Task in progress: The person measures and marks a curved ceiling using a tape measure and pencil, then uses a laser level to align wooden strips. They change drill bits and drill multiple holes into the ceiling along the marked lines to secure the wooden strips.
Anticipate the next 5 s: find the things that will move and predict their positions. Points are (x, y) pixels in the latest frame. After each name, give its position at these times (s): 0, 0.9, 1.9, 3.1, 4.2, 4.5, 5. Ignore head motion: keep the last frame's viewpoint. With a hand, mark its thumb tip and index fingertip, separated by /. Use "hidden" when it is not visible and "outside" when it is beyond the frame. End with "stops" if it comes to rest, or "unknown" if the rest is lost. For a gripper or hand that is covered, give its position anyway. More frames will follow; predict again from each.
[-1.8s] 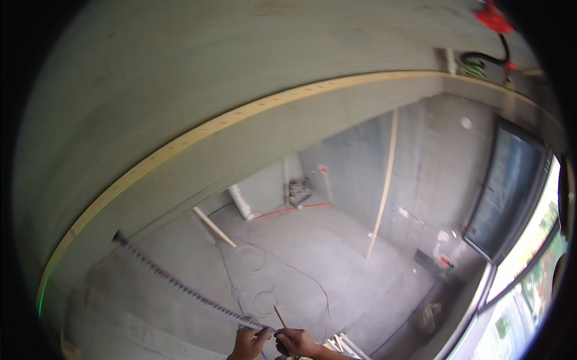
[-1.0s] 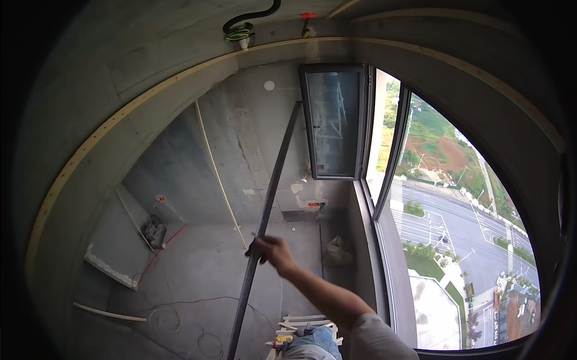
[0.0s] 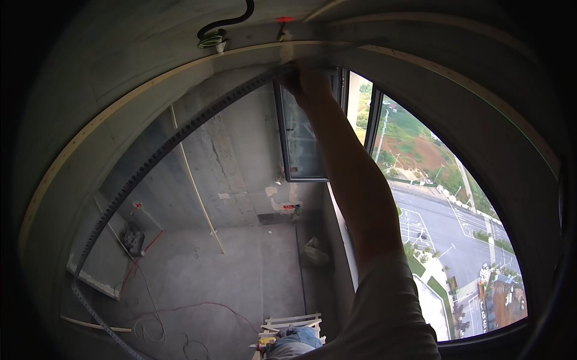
tape measure: (122, 198) (159, 329) (194, 249) (206, 200) (168, 296) (172, 302) (177, 296)
left hand: outside (149, 312)/(162, 315) (154, 229)/(169, 228) (165, 193)/(173, 192) (152, 274)/(169, 276) (161, 286)/(177, 289) (160, 280)/(178, 282)
right hand: (294, 60)/(288, 61) (293, 29)/(288, 31) (296, 34)/(292, 34) (296, 35)/(292, 36) (279, 33)/(275, 35) (264, 44)/(261, 45) (272, 45)/(272, 47)

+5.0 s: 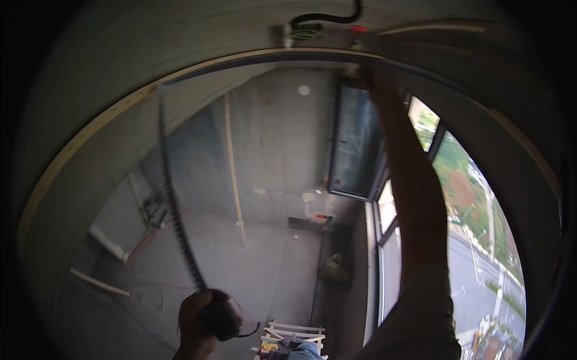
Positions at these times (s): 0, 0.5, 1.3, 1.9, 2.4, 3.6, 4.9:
tape measure: (222, 318) (230, 298) (264, 292) (228, 339) outside outside outside
left hand: (202, 294)/(222, 298) (207, 276)/(223, 279) (213, 274)/(230, 276) (211, 319)/(224, 322) outside outside outside
right hand: (367, 60)/(365, 61) (386, 68)/(382, 67) (398, 67)/(391, 64) (388, 86)/(387, 78) (335, 174)/(329, 175) outside unknown

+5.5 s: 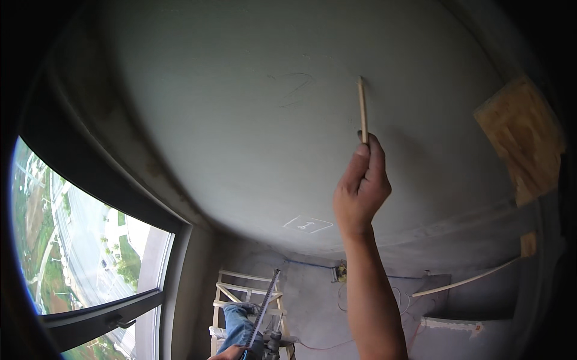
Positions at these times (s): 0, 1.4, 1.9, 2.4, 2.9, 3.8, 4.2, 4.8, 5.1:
tape measure: (247, 355) (243, 349) (240, 349) (239, 351) (236, 346) (236, 350) stops
wooden pencil: (363, 112) (400, 165) (415, 177) (427, 164) (379, 232) (422, 200) (428, 183) (444, 187) (440, 200)
right hand: (357, 150)/(363, 135) (393, 192)/(397, 182) (408, 201)/(409, 192) (419, 194)/(420, 187) (378, 252)/(378, 246) (422, 223)/(423, 217) (426, 207)/(426, 201) (436, 212)/(436, 206) (435, 218)/(433, 213)

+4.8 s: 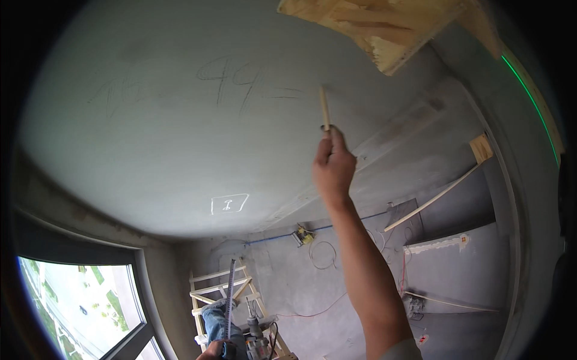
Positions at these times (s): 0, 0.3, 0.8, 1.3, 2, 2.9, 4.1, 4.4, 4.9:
tape measure: (228, 350) (229, 349) (224, 351) outside outside outside outside outside outside
wooden pencil: (325, 109) (328, 125) (305, 267) (328, 318) outside outside outside hidden hidden
left hand: (225, 340)/(231, 343) (224, 339)/(231, 342) (226, 341)/(233, 345) outside outside outside outside outside outside
right hand: (323, 139)/(324, 133) (329, 147)/(327, 142) (309, 276)/(308, 273) outside/(354, 355) outside outside outside outside outside

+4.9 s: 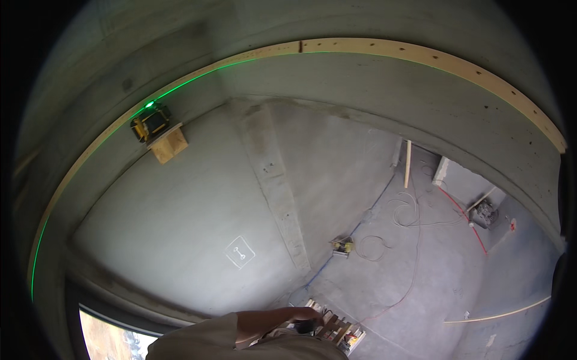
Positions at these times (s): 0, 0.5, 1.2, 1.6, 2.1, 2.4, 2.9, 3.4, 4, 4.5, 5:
tape measure: (304, 326) (267, 330) hidden hidden (312, 318) (330, 332) (308, 340) (295, 345) (324, 351) (347, 354) (343, 351)
left hand: (319, 322)/(321, 326) (281, 330)/(281, 334) (295, 326)/(295, 331) (302, 322)/(297, 328) (319, 306)/(325, 307) (328, 322)/(334, 320) (310, 333)/(316, 339) (300, 341)/(298, 344) (323, 356)/(325, 358) (305, 345)/(301, 338) (304, 343)/(303, 343)
right hand: (378, 342)/(377, 345) (376, 350)/(375, 353) (368, 359)/outside (354, 342)/(354, 341) (308, 329)/(321, 318) (322, 336)/(337, 325) (307, 341)/(318, 334) outside outside (343, 353)/(344, 355) (340, 350)/(340, 353)

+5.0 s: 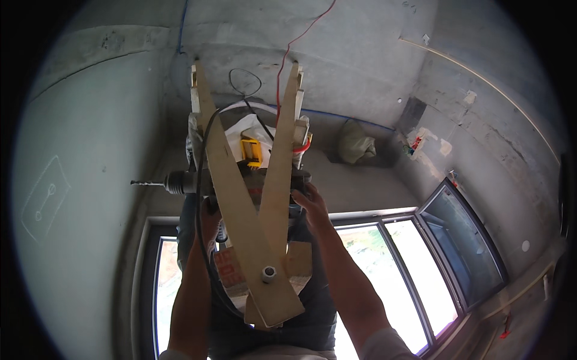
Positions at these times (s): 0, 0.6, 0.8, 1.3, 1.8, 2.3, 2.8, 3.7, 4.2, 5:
tape measure: (301, 183) (273, 188) (265, 190) (256, 185) hidden hidden hidden hidden hidden hidden
rotary hammer drill: (248, 189) (175, 247) (150, 260) (149, 250) (151, 239) (154, 249) (124, 355) (138, 272) (196, 223) (309, 231)
left hand: (223, 206)/(222, 199) (189, 282)/(184, 268) (171, 297)/(165, 284) (166, 288)/(169, 278) (166, 287)/(172, 278) (165, 280)/(170, 276) (122, 343)/(123, 339) (128, 258)/(134, 262) (179, 237)/(184, 241) (257, 232)/(268, 229)
right hand: (294, 192)/(295, 183) (266, 205)/(268, 196) (260, 192)/(272, 180) (254, 164)/(258, 153) (255, 152)/(258, 141) (281, 184)/(286, 171) (368, 248)/(368, 240) (301, 238)/(299, 235) (269, 218)/(266, 212) (345, 231)/(354, 210)

